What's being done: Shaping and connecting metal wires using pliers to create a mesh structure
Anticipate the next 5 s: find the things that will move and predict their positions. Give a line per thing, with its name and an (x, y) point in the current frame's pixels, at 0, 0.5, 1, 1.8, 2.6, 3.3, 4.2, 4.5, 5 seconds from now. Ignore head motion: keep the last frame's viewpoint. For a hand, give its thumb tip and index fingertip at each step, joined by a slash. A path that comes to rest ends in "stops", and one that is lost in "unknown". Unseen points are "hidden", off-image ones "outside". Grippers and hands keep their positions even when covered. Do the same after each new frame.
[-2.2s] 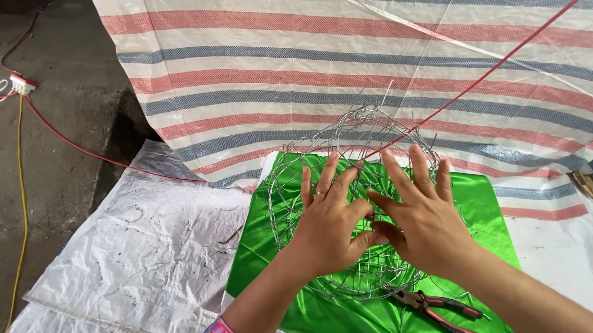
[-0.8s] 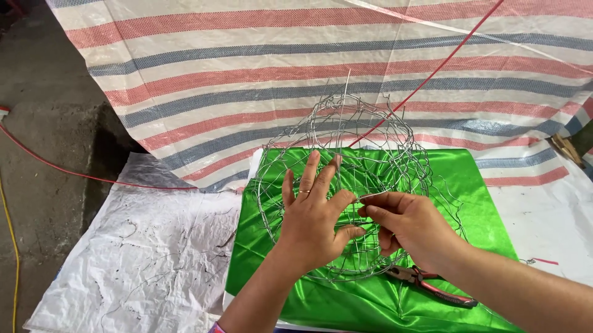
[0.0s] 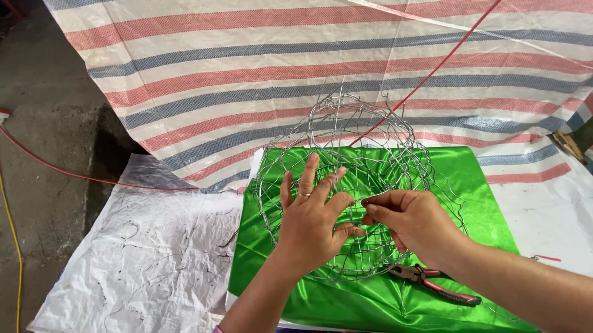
wire mesh basket: (345, 187) (346, 186) (349, 185) (381, 184) (382, 189) (382, 192) (376, 195) stops
left hand: (368, 229)/(347, 206) (365, 224)/(350, 209) (367, 221)/(353, 205) (399, 225)/(362, 213) (404, 218)/(373, 203) (411, 219)/(377, 203) (384, 205)/(374, 207) (383, 205)/(370, 210) (367, 209)/(364, 205)
right hand: (370, 211)/(364, 211) (370, 232)/(364, 236) (383, 241)/(367, 216) (404, 211)/(406, 212) (391, 187)/(392, 191) (392, 183)/(394, 185) (379, 227)/(394, 212) (383, 223)/(389, 213) (379, 225)/(378, 224)

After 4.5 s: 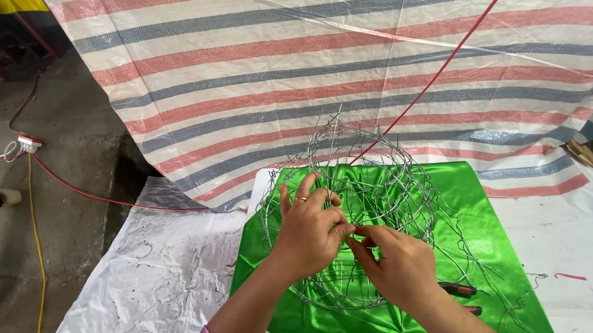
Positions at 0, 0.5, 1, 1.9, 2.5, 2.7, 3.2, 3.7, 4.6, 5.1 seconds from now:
wire mesh basket: (348, 215) (345, 214) (344, 213) (350, 216) (346, 217) (346, 217) (345, 220) (341, 219) (343, 215) (328, 214)
left hand: (352, 225)/(342, 230) (339, 229)/(338, 224) (332, 219)/(331, 224) (344, 215)/(333, 175) (353, 208)/(339, 204) (351, 206)/(339, 207) (350, 211)/(336, 210) (350, 212)/(336, 205) (290, 229)/(271, 188) (287, 241)/(265, 198)
right hand: (356, 242)/(361, 233) (349, 244)/(348, 244) (346, 239)/(347, 242) (381, 218)/(390, 197) (365, 205)/(365, 189) (357, 212)/(357, 191) (365, 201)/(348, 185) (359, 199)/(350, 193) (414, 218)/(426, 179) (394, 225)/(407, 198)

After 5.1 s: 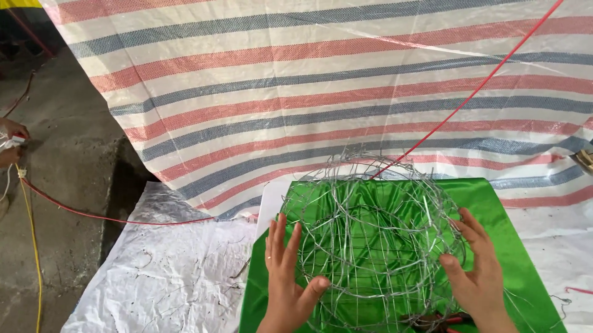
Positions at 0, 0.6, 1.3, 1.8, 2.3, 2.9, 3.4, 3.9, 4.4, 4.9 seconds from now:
wire mesh basket: (369, 242) (372, 240) (374, 244) (376, 242) (378, 245) (364, 253) (349, 248) (376, 228) (380, 213) (390, 219)
green satin cloth: (395, 257) (395, 257) (395, 257) (393, 257) (390, 258) (393, 263) (391, 263) (389, 260) (376, 256) (370, 264)
left hand: (328, 276)/(300, 224) (317, 287)/(298, 232) (253, 247)/(239, 234) (267, 259)/(255, 257) (250, 257)/(246, 255) (238, 264)/(236, 263) (224, 276)/(224, 276) (236, 270)/(227, 261) (254, 188)/(250, 189) (223, 210)/(216, 205)
right hand: (440, 255)/(452, 223) (445, 261)/(453, 229) (444, 268)/(461, 237) (435, 259)/(451, 231) (441, 262)/(455, 233) (446, 263)/(460, 237) (444, 247)/(454, 203) (505, 215)/(494, 198) (482, 241)/(511, 205) (489, 250)/(523, 207)

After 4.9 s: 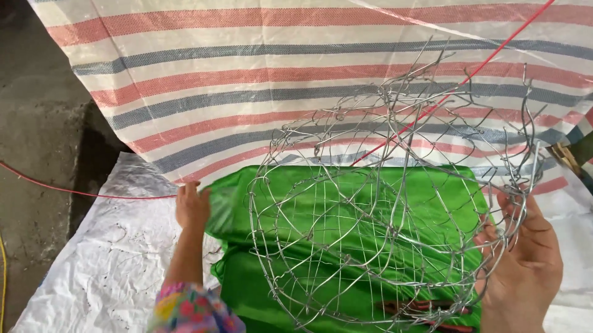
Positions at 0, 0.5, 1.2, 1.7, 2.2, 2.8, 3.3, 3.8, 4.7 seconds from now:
wire mesh basket: (389, 203) (369, 208) (347, 213) (376, 206) (351, 201) (346, 211) (350, 205) (347, 204) (323, 187)
red and black pliers: (419, 309) (419, 309) (419, 309) (419, 309) (419, 309) (419, 309) (419, 309) (419, 309) (414, 326)
green satin cloth: (357, 248) (369, 256) (385, 255) (381, 250) (391, 256) stops
left hand: (207, 190)/(200, 184) (205, 317)/(205, 315) (252, 290)/(235, 261) (252, 181)/(246, 187) (254, 207)/(237, 192) (244, 276)/(233, 250) (285, 276)/(254, 245) (280, 263)/(257, 239) (250, 267)/(224, 250)
right hand: (486, 237)/(524, 195) (454, 230)/(482, 199) (423, 233)/(452, 198) (467, 229)/(485, 204) (422, 227)/(456, 195) (425, 258)/(462, 207) (507, 319)/(521, 298) (469, 307)/(474, 295) outside/(411, 310)

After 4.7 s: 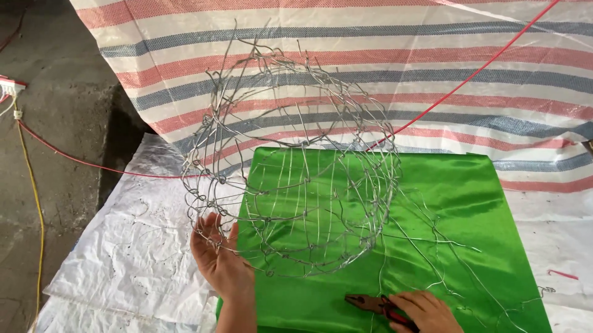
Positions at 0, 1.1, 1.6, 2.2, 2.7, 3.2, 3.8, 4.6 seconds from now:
wire mesh basket: (292, 166) (300, 183) stops
red and black pliers: (385, 308) (387, 290) (414, 261) (414, 265) (370, 304) (338, 275) stops
left hand: (223, 237)/(200, 220) (237, 243)/(217, 228) (237, 247)/(216, 230) (239, 258)/(201, 247) (294, 269)/(285, 261) (294, 259)/(285, 248) (291, 260)/(283, 252) (292, 260)/(287, 254)
right hand: (391, 327)/(392, 296) (390, 323)/(369, 295) (421, 284)/(415, 263) (422, 288)/(420, 278) outside/(359, 323) (351, 302)/(324, 295) (350, 303)/(326, 294) (351, 297)/(329, 296)

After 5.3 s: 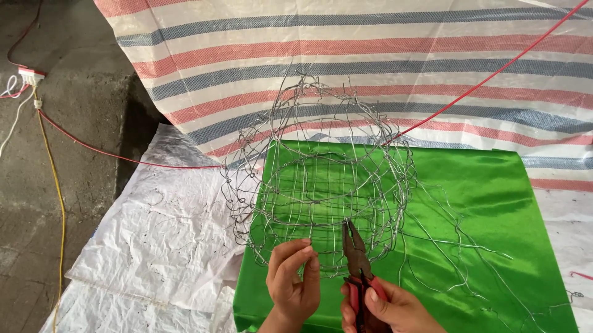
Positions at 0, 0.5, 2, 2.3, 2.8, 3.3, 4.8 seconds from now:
red and black pliers: (359, 270) (363, 286) (346, 253) (384, 213) (359, 185) (367, 191) (362, 181)
left hand: (315, 258)/(311, 251) (316, 260)/(312, 251) (307, 200)/(313, 173) (312, 190)/(307, 172) (325, 189)/(313, 199) (323, 183)/(310, 201) (321, 187)/(313, 200)
right hand: (368, 294)/(346, 294) (382, 322)/(348, 302) (353, 282)/(332, 271) (397, 245)/(378, 234) (380, 209)/(376, 189) (390, 219)/(393, 211) (377, 197)/(389, 178)

